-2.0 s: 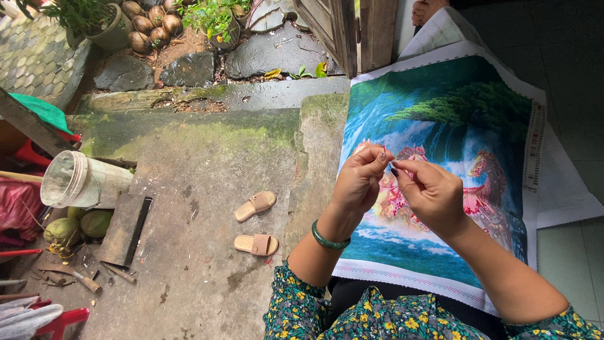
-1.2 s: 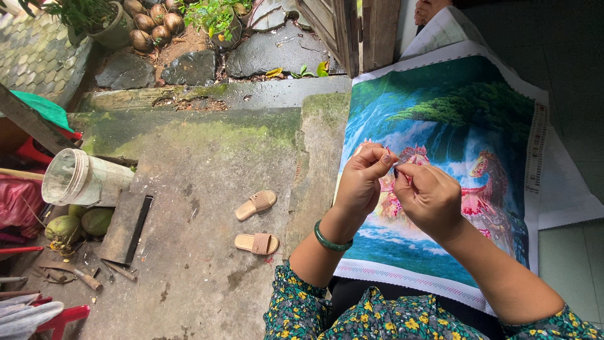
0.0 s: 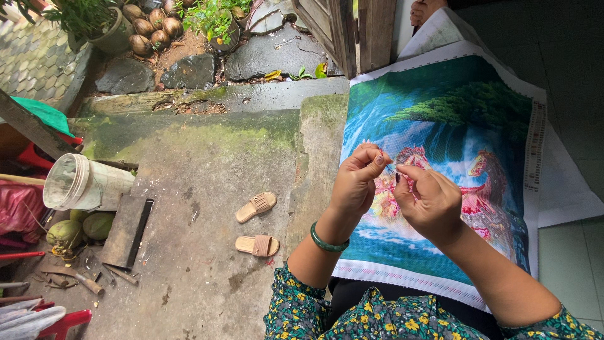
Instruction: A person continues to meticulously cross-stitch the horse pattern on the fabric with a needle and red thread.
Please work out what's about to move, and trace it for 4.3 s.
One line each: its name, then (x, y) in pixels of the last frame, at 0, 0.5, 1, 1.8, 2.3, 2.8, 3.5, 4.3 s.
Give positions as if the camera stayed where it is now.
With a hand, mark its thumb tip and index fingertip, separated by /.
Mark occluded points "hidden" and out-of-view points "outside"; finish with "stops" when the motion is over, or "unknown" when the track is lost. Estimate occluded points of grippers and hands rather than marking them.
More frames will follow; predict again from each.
left hand: (383, 155)/(386, 160) (387, 157)/(389, 161) (386, 157)/(389, 160) (390, 158)/(391, 162) (395, 159)/(395, 162) (393, 156)/(395, 160) (388, 158)/(390, 163) (386, 158)/(388, 164)
right hand: (402, 175)/(398, 168) (400, 176)/(397, 174) (404, 176)/(398, 172) (407, 180)/(398, 171) (404, 178)/(399, 173) (404, 180)/(399, 179) (416, 186)/(412, 169) (391, 182)/(390, 176)

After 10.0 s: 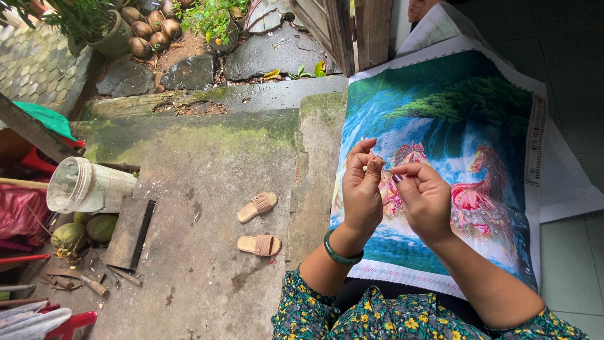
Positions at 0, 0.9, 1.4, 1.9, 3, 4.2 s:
red thread: (385, 169) (388, 171) (388, 171) (386, 173) (390, 171) (401, 173)
right hand: (399, 179)/(394, 171) (395, 176)/(390, 174) (396, 177)/(389, 173) (397, 180)/(390, 178) (397, 177)/(392, 173) (435, 173)/(451, 150)

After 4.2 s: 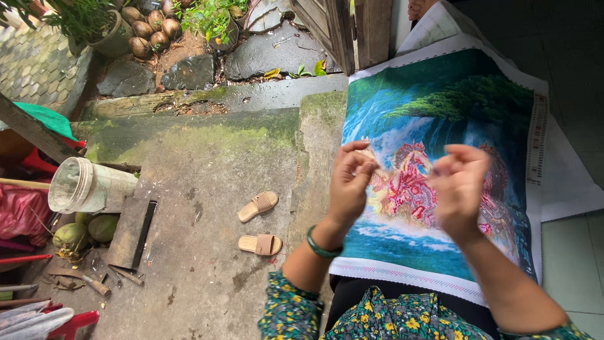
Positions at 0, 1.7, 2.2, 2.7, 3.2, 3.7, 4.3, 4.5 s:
red thread: (401, 172) (452, 150) (447, 159) (443, 179) (370, 179) (346, 159) (305, 156) (363, 187)
left hand: (373, 159)/(374, 171) (310, 157)/(311, 160) (311, 157)/(306, 162) (329, 158)/(326, 160) (358, 177)/(358, 185) (285, 135)/(294, 134) (195, 120)/(200, 122) (253, 159)/(253, 151)
right hand: (435, 172)/(452, 148) outside unknown

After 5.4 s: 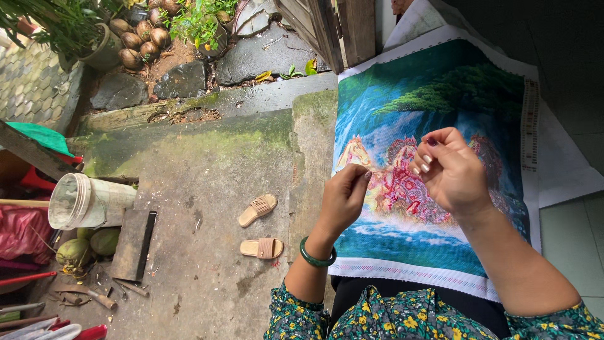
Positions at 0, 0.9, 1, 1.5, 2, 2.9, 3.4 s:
red thread: (388, 171) (386, 178) (385, 177) (387, 180) (393, 183) (408, 171) (410, 166)
sewing needle: (421, 144) (414, 155) (413, 155) (420, 172) (413, 178) (415, 156) (416, 156)
left hand: (367, 175)/(371, 179) (360, 176)/(361, 183) (358, 176)/(359, 183) (357, 181)/(355, 188) (370, 188)/(368, 194) (401, 176)/(404, 182) (420, 189)/(415, 182)
right hand: (429, 145)/(427, 139) (422, 155)/(423, 156) (419, 159)/(419, 157) (439, 179)/(423, 166) (421, 176)/(415, 177) (423, 157)/(414, 157) (421, 154)/(419, 159)

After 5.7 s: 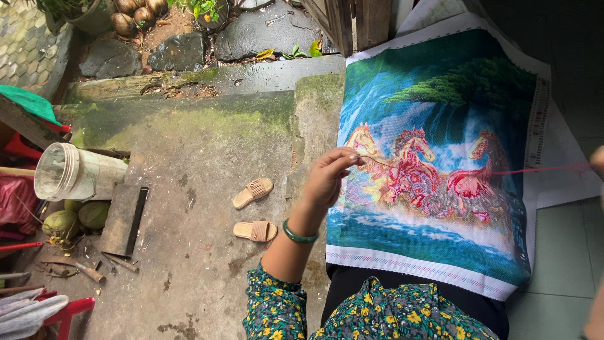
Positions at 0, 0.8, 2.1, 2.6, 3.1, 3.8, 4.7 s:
red thread: (477, 172) (396, 166) (404, 163) (483, 207) (478, 218) (472, 233) (482, 248)
sewing needle: hidden (408, 161) (411, 155) hidden hidden hidden (429, 238)
left hand: (356, 159)/(357, 158) (381, 166)/(387, 171) (388, 165)/(400, 170) (361, 197)/(351, 175) (350, 263)/(338, 263) (363, 203)/(363, 200) (385, 201)/(391, 196)
right hand: (593, 144)/(575, 128) (406, 160)/(404, 170) (414, 151)/(411, 156) (544, 196)/(552, 169) (569, 239)/(564, 228) (404, 231)/(402, 217) (431, 242)/(428, 221)

